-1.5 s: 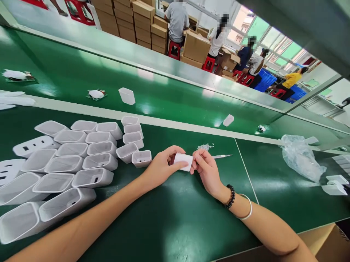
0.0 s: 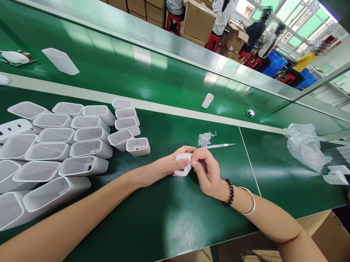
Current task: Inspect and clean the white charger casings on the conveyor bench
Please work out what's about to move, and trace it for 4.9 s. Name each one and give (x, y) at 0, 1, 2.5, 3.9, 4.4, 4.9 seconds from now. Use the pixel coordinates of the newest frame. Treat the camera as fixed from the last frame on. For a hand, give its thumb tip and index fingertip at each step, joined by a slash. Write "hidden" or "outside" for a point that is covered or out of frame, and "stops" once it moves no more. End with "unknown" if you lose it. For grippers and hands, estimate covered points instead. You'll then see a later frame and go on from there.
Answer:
white charger casing: (183, 164) (187, 163) (186, 167) (190, 152) stops
left hand: (193, 159)/(198, 155) (190, 152)/(202, 152) (192, 152)/(187, 168) (190, 153)/(192, 151) stops
right hand: (196, 161)/(193, 167) (199, 158)/(197, 163) (191, 160)/(196, 161) (194, 155)/(188, 148) stops

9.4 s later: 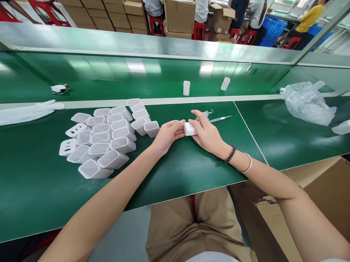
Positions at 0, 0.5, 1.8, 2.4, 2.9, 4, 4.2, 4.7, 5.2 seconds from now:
white charger casing: (190, 129) (232, 213) (221, 193) (226, 216) (216, 222) (211, 84) (213, 86) (161, 80) (161, 80)
white charger casing: (92, 170) (92, 170) (92, 170) (92, 170) (92, 170) (92, 170) (92, 170) (92, 170) (106, 170)
left hand: (188, 120)/(187, 125) (203, 220)/(209, 215) (214, 202)/(211, 200) (211, 217)/(217, 200) (212, 216)/(212, 209) (131, 188)/(133, 184) (128, 185)/(131, 181) (112, 186)/(98, 186) (115, 171)/(107, 167)
right hand: (192, 130)/(187, 123) (216, 215)/(221, 207) (206, 192)/(213, 198) (226, 243)/(220, 234) outside/(218, 246) (213, 81)/(215, 83) (214, 83)/(216, 86) (170, 104)/(167, 94) (148, 140)/(140, 123)

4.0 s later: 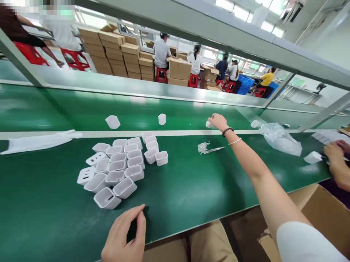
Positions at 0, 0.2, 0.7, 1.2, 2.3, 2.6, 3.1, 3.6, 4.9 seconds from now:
white charger casing: (209, 124) (210, 124) (58, 120) stops
row of white charger casings: (154, 154) (154, 154) (154, 154) (154, 159) (153, 160) (172, 178) (179, 189) (181, 191) (182, 190)
white charger casing: (125, 188) (125, 188) (125, 188) (125, 188) (125, 188) (125, 188) (125, 188) (125, 188) (160, 186)
white charger casing: (107, 199) (107, 199) (107, 199) (120, 198) (118, 199) (121, 199) (119, 201) stops
left hand: (142, 217)/(146, 211) (138, 215)/(142, 209) (125, 214)/(111, 216) (129, 199)/(120, 195) (126, 203)/(120, 198) (128, 202)/(123, 198) (165, 208)/(156, 190) (192, 207)/(171, 179) (159, 199)/(161, 188)
right hand: (210, 120)/(211, 121) (210, 121)/(212, 123) (179, 138)/(176, 130) (160, 167)/(155, 152) (158, 160)/(153, 161) (174, 182)/(169, 184) (197, 209)/(181, 170) (188, 203)/(178, 169) (191, 203)/(177, 175)

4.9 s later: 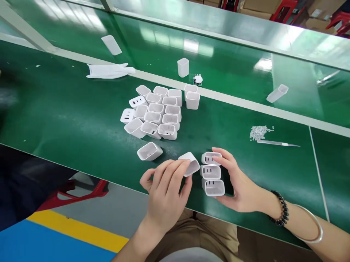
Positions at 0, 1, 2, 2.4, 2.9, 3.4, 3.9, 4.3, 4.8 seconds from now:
row of white charger casings: (211, 172) (211, 171) (206, 166) stops
white charger casing: (189, 164) (198, 205) (204, 193) stops
white charger casing: (150, 151) (150, 151) (150, 151) (150, 151) (150, 151) (140, 157) hidden hidden hidden
cluster of white charger casings: (155, 113) (155, 113) (155, 113) (156, 114) (156, 124) (154, 124) (153, 130) (153, 132) (153, 134)
white charger casing: (192, 100) (192, 100) (192, 100) (190, 102) (197, 117) (196, 118) (196, 122) (196, 126) (199, 127)
left hand: (185, 172)/(189, 164) (190, 213)/(197, 194) (108, 92)/(126, 96) (141, 72)/(157, 85) (167, 88)/(173, 96) (165, 91)/(173, 96) (164, 101)/(172, 105) (163, 104)/(172, 107) (169, 99)/(175, 108)
right hand: (217, 192)/(213, 159) (215, 175)/(206, 168) (211, 77)/(203, 81) (182, 55)/(168, 82) (183, 68)/(170, 86) (183, 78)/(172, 88) (173, 96)/(166, 93) (177, 113)/(165, 91) (178, 113)/(169, 91)

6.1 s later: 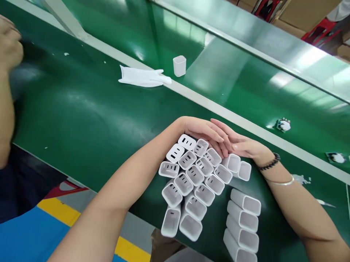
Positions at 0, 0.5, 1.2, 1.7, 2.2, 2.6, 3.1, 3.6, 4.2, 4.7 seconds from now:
row of white charger casings: (243, 221) (243, 221) (251, 227) (308, 239) (336, 245) outside outside outside (309, 260) (309, 260)
white charger casing: (241, 252) (241, 252) (242, 240) (332, 244) outside outside outside outside (230, 197) (230, 197)
white charger casing: (244, 171) (243, 168) (243, 168) (243, 168) (243, 168) (243, 168) (243, 168) (243, 168) (247, 164) (285, 215)
left hand: (224, 143)/(231, 150) (136, 147)/(167, 139) outside/(229, 252) outside/(306, 232) outside/(322, 232) outside/(333, 247) outside/(334, 248) outside (236, 243)/(240, 232) (274, 217)/(273, 180)
right hand: (228, 146)/(212, 120) (294, 195)/(278, 156) (246, 234)/(244, 189) (315, 225)/(280, 200) (327, 218)/(287, 192) (344, 238)/(294, 202) (344, 241)/(293, 203) outside/(343, 217) (235, 193)/(241, 156) (296, 224)/(298, 202)

